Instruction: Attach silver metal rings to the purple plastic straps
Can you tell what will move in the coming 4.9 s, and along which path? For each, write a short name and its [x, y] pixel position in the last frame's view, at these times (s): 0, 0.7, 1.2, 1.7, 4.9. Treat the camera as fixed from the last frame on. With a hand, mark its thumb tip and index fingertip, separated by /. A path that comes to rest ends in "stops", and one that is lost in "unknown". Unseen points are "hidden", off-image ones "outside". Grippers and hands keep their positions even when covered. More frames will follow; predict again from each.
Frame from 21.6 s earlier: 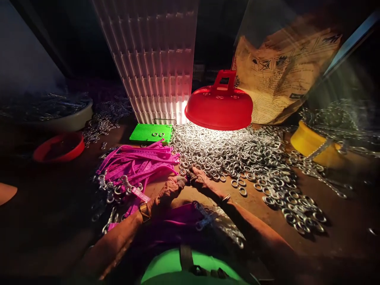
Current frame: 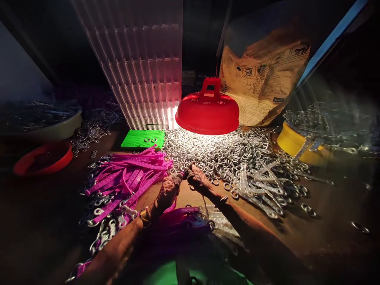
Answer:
purple plastic strap with metal end: [172, 206] [167, 202] [145, 218] [146, 230] [142, 238]
left hand: [184, 178]/[176, 183] [183, 178]/[178, 184] [194, 241]/[183, 256] [190, 247]/[188, 269] [183, 263]/[177, 277]
right hand: [186, 170]/[187, 173] [180, 178]/[181, 182] [194, 256]/[191, 245] [187, 259]/[193, 262] [180, 269]/[181, 275]

